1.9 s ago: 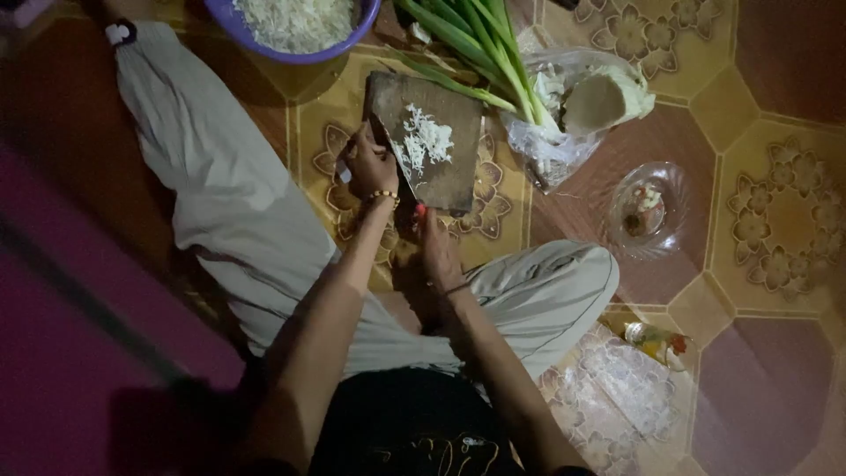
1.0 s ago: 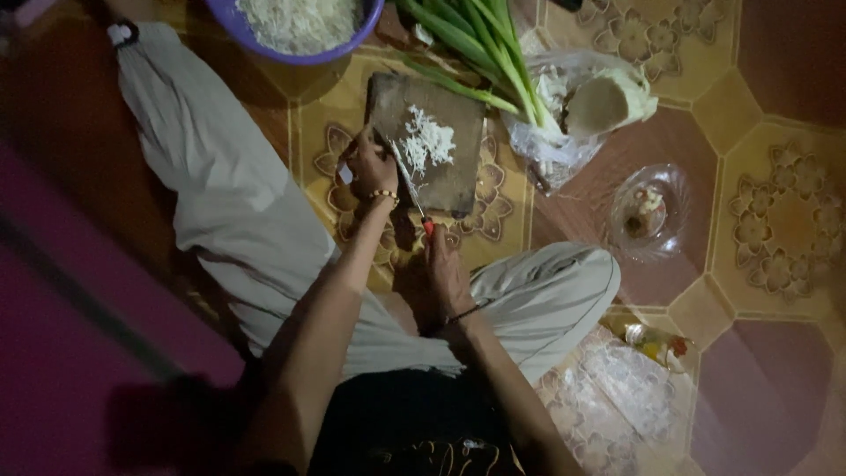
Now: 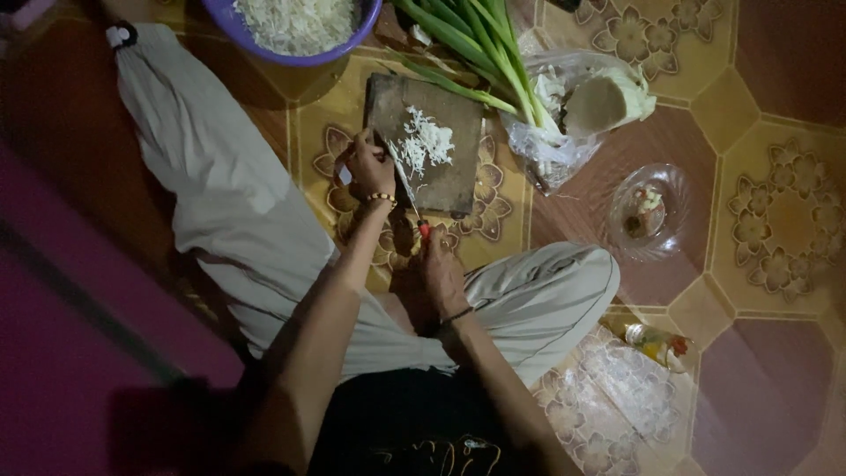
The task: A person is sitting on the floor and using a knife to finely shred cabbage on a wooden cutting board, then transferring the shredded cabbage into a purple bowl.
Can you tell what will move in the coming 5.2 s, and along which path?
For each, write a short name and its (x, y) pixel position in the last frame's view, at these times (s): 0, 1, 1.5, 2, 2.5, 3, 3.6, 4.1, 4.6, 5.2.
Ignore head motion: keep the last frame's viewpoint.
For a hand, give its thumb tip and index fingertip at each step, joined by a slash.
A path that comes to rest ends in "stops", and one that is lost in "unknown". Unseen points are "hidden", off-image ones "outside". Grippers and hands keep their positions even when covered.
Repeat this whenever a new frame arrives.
kitchen knife with red and black handle: (415, 206) (414, 209) (415, 205) (409, 196) (415, 209) (428, 194) (479, 181) (474, 180) (474, 181) (464, 185)
left hand: (385, 158)/(368, 129) (382, 155)/(363, 126) (383, 160)/(359, 127) (380, 156)/(361, 126) (383, 157)/(366, 128) (381, 155)/(368, 130) (405, 114)/(411, 91) (412, 145)/(420, 123) (411, 137)/(415, 114) (409, 138)/(408, 110)
right hand: (430, 251)/(434, 233) (424, 250)/(431, 234) (422, 243)/(429, 234) (418, 236)/(423, 226) (425, 248)/(434, 233) (432, 235)/(439, 221) (483, 220)/(485, 206) (469, 218)/(477, 195) (477, 215)/(484, 198) (467, 220)/(476, 206)

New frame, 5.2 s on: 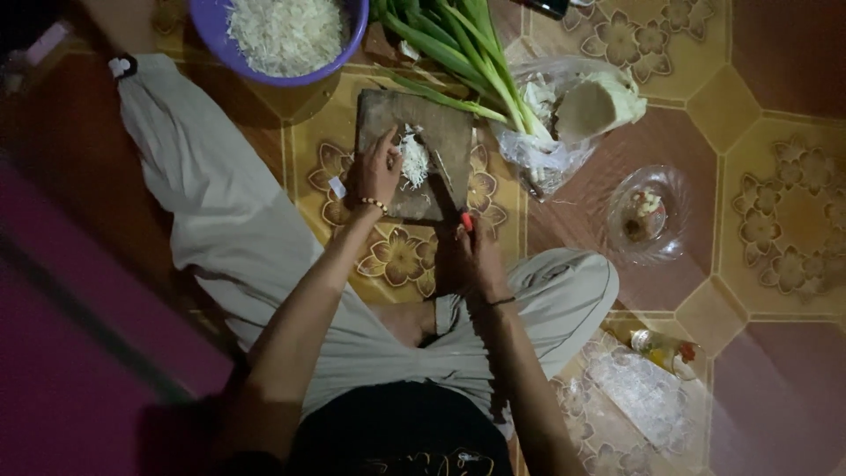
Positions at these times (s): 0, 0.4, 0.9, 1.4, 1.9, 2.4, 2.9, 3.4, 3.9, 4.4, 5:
kitchen knife with red and black handle: (455, 198) (446, 203) (416, 216) (406, 216) (405, 217) (400, 212) (399, 213) (402, 221) (406, 218) (404, 218) (452, 204)
left hand: (400, 155)/(397, 128) (376, 162)/(370, 147) (374, 163)/(368, 141) (377, 168)/(363, 132) (375, 170)/(363, 140) (372, 169)/(355, 138) (372, 170)/(353, 135) (373, 170)/(348, 135) (372, 170)/(353, 138) (373, 170)/(356, 135) (379, 166)/(378, 147)
right hand: (459, 233)/(468, 219) (457, 240)/(462, 221) (425, 255)/(431, 241) (415, 258)/(421, 243) (413, 255)/(418, 244) (408, 248)/(412, 233) (404, 247)/(411, 230) (410, 262)/(416, 253) (415, 253)/(417, 248) (412, 259)/(416, 248) (464, 244)/(469, 231)

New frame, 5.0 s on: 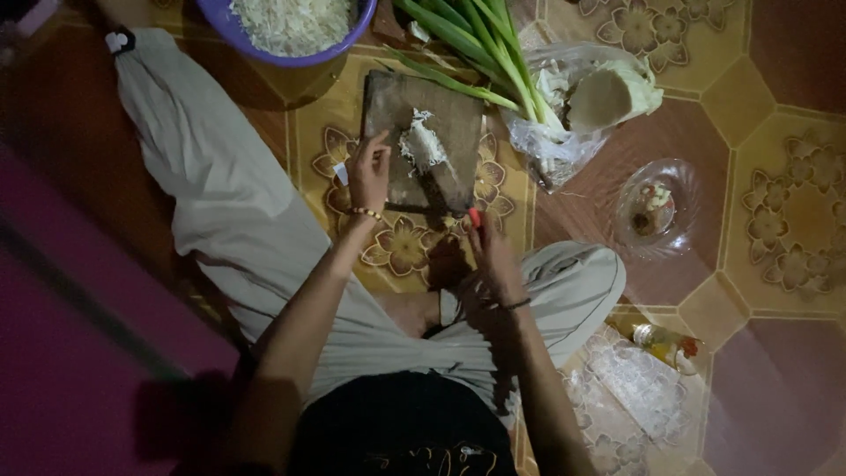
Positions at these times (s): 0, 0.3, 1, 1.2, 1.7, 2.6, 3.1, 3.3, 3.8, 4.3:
kitchen knife with red and black handle: (460, 192) (471, 166) (466, 161) (461, 168) (478, 182) (472, 184) (470, 177) (474, 172) (476, 164) (462, 126)
left hand: (387, 149)/(386, 130) (439, 200)/(413, 148) (451, 189)/(449, 149) (469, 215)/(481, 180) (444, 161)/(442, 119) (445, 169)/(433, 124) (418, 134)/(397, 92) (399, 126)/(397, 80) (401, 143)/(415, 108) (416, 123)/(428, 84)
right hand: (471, 232)/(476, 219) (480, 203)/(489, 193) (480, 208)/(493, 186) (478, 211)/(489, 192) (499, 225)/(506, 205) (486, 217)/(484, 212) (476, 218)/(486, 200) (481, 207)/(488, 190) (493, 201)/(497, 189) (482, 157)/(488, 139)

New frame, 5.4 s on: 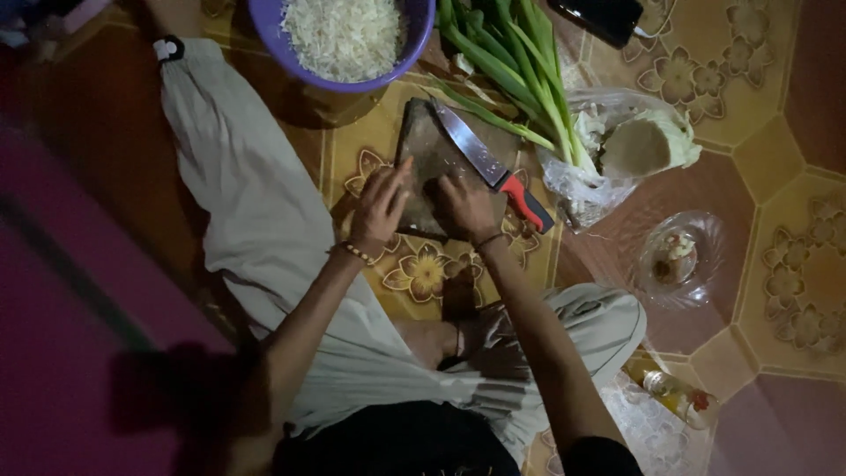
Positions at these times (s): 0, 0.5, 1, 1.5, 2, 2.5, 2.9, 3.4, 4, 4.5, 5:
small pile of shredded cabbage: (448, 189) (490, 116) (350, 39) (328, 27) hidden hidden hidden hidden hidden hidden hidden
purple plastic bowl: (342, 21) (342, 21) (342, 21) (342, 21) (342, 21) (334, 43) (338, 51) stops
left hand: (408, 190)/(412, 159) (365, 205)/(363, 183) (389, 242)/(395, 220) (376, 227)/(385, 199) (374, 224)/(388, 196) (386, 225)/(389, 223) (363, 216)/(357, 200) (301, 77)/(315, 74) (350, 109)/(310, 70) (382, 174)/(307, 104) (278, 211)/(238, 165)
right hand: (450, 195)/(435, 177) (491, 96)/(488, 105) (333, 54)/(340, 36) (337, 26)/(320, 11) (375, 23)/(375, 33) (335, 131)/(330, 124) (371, 86)/(340, 38) (383, 53)/outside (352, 168)/(406, 83) (507, 253)/(530, 213) (603, 163)/(595, 143)

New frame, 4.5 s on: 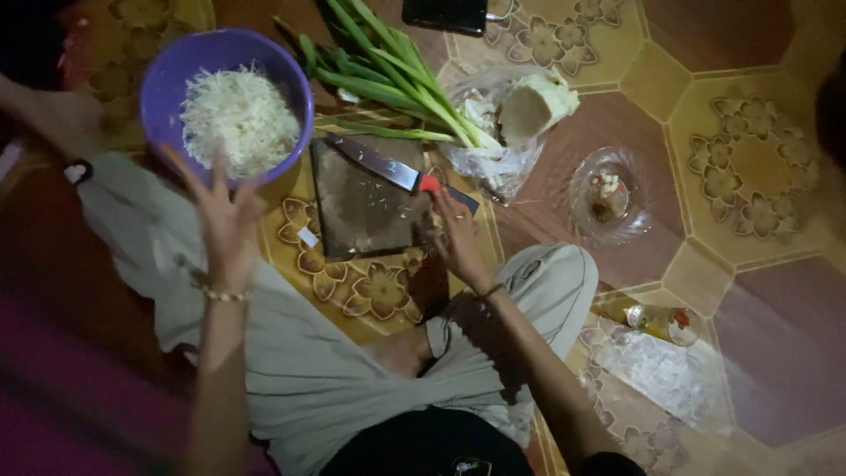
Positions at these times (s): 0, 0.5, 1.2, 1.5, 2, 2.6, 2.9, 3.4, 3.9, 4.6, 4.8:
white cabbage leaf pieces: hidden hidden hidden hidden hidden hidden (483, 99) (492, 90) (436, 118) (356, 204) (356, 204)
left hand: (266, 196)/(168, 154) (196, 264)/(133, 231) (192, 256)/(135, 220) (193, 253)/(138, 217) (194, 254)/(140, 215) (199, 255)/(147, 216) (199, 253)/(150, 215) (200, 259)/(148, 220) (199, 244)/(148, 219) (250, 252)/(245, 225) (344, 212)/(340, 182)
right hand: (435, 237)/(437, 192) (499, 128)/(487, 113) (488, 90)/(496, 93) (492, 100)/(491, 87) (482, 117)/(477, 96) (483, 105)/(479, 77) (475, 103)/(475, 82) (472, 102)/(492, 86) (430, 129)/(437, 94) (414, 183)/(412, 163) (439, 205)/(440, 182)

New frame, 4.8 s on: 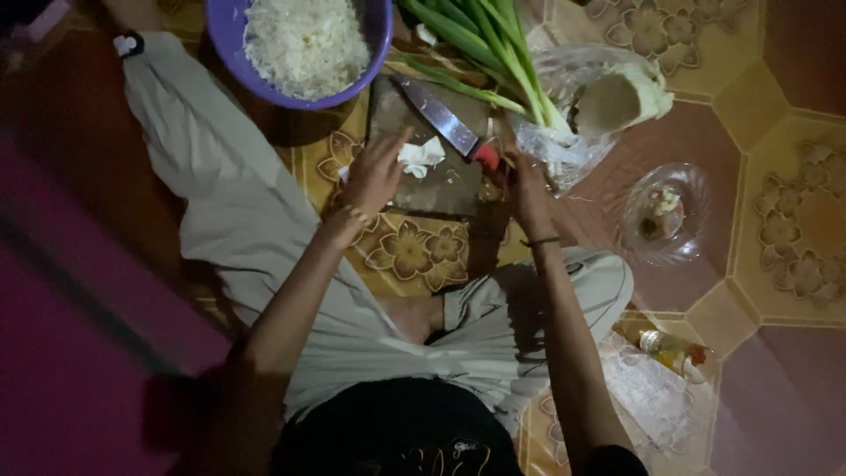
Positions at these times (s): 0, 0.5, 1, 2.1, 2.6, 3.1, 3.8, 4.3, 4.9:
white cabbage leaf pieces: (420, 156) (406, 149) (402, 150) (385, 152) (379, 156) (413, 152) stops
left hand: (406, 158)/(412, 126) (393, 151)/(389, 120) (389, 144)/(372, 128) (366, 143)/(352, 124) (360, 152)/(350, 140) (404, 153)/(395, 140) (405, 151)/(399, 124) (404, 153)/(375, 115) (418, 162)/(415, 128)
right hand: (496, 175)/(505, 152) (483, 173)/(491, 147) (447, 158)/(445, 144) (433, 154)/(435, 136) (411, 163)/(413, 146) (431, 145)/(434, 142) (424, 158)/(429, 150) (425, 159)/(433, 152) (431, 160)/(431, 156)

